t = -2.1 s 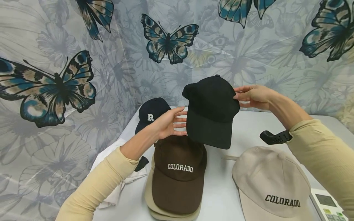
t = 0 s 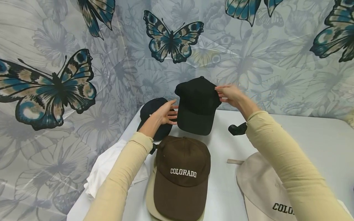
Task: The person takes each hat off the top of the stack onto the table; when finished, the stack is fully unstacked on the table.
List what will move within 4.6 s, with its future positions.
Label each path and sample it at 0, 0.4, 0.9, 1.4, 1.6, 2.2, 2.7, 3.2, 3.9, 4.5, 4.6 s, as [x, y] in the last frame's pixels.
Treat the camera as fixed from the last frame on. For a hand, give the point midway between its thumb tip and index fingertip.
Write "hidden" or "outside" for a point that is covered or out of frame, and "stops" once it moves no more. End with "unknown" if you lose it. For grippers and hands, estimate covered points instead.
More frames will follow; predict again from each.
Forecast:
plain black cap: [197, 105] [195, 109] [193, 113] [194, 117] [193, 117] [192, 118] [192, 119] [193, 119] [189, 118] stops
left hand: [183, 103] [181, 107] [181, 112] [181, 116] [180, 117] [180, 118] [178, 118] [178, 117] [175, 116] stops
right hand: [220, 89] [217, 89] [217, 92] [216, 96] [215, 97] [216, 99] [218, 99] [218, 100] [213, 101] stops

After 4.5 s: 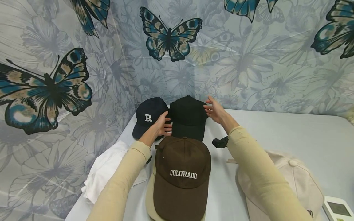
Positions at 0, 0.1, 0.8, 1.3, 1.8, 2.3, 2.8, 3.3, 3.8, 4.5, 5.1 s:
left hand: [174, 115] [175, 115] [171, 112] [167, 108] [165, 120] [159, 132] [159, 147] [159, 155] [155, 163] [159, 170] [158, 169]
right hand: [212, 98] [213, 98] [221, 95] [225, 88] [213, 108] [209, 125] [209, 133] [212, 141] [213, 142] [213, 145] [210, 149]

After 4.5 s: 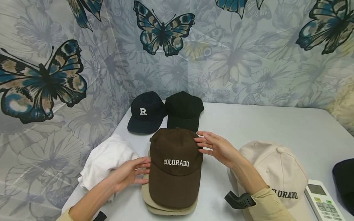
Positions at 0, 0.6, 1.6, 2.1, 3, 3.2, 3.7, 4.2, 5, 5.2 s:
brown COLORADO cap: [175, 168] [175, 168] [175, 168] [176, 168] [177, 165] [177, 163] [180, 157] [185, 153] [202, 138] [206, 131]
left hand: [154, 159] [153, 159] [153, 159] [152, 158] [152, 154] [152, 152] [154, 147] [159, 143] [176, 129] [180, 124]
right hand: [205, 135] [202, 138] [201, 144] [201, 145] [205, 139] [207, 138] [210, 132] [215, 127] [231, 112] [235, 105]

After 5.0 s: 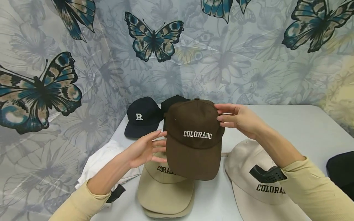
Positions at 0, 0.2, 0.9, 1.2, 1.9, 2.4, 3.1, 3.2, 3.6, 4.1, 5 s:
brown COLORADO cap: [195, 139] [198, 133] [210, 118] [213, 111] [222, 104] [225, 106] [223, 112] [224, 112] [225, 113] [221, 116] [221, 117]
left hand: [169, 132] [173, 127] [187, 112] [192, 106] [202, 99] [209, 102] [208, 108] [208, 110] [209, 110] [204, 113] [205, 117]
right hand: [221, 113] [225, 106] [235, 92] [240, 87] [246, 81] [248, 84] [245, 91] [244, 92] [245, 86] [241, 89] [242, 92]

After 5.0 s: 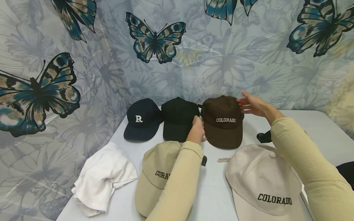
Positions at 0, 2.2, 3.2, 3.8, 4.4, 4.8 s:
left hand: [206, 120] [205, 121] [208, 99] [206, 94] [187, 112] [174, 120]
right hand: [245, 96] [248, 97] [258, 84] [249, 89] [232, 109] [213, 126]

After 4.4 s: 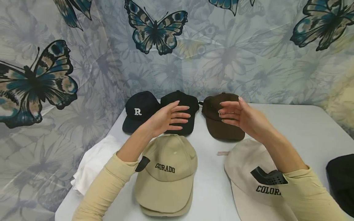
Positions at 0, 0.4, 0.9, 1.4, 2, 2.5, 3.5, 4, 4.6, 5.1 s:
left hand: [189, 105] [175, 113] [162, 122] [151, 136] [146, 147] [143, 154] [143, 161] [144, 162] [143, 160] [143, 157]
right hand: [235, 102] [215, 119] [204, 127] [200, 136] [195, 143] [193, 147] [193, 150] [193, 153] [195, 154] [196, 150]

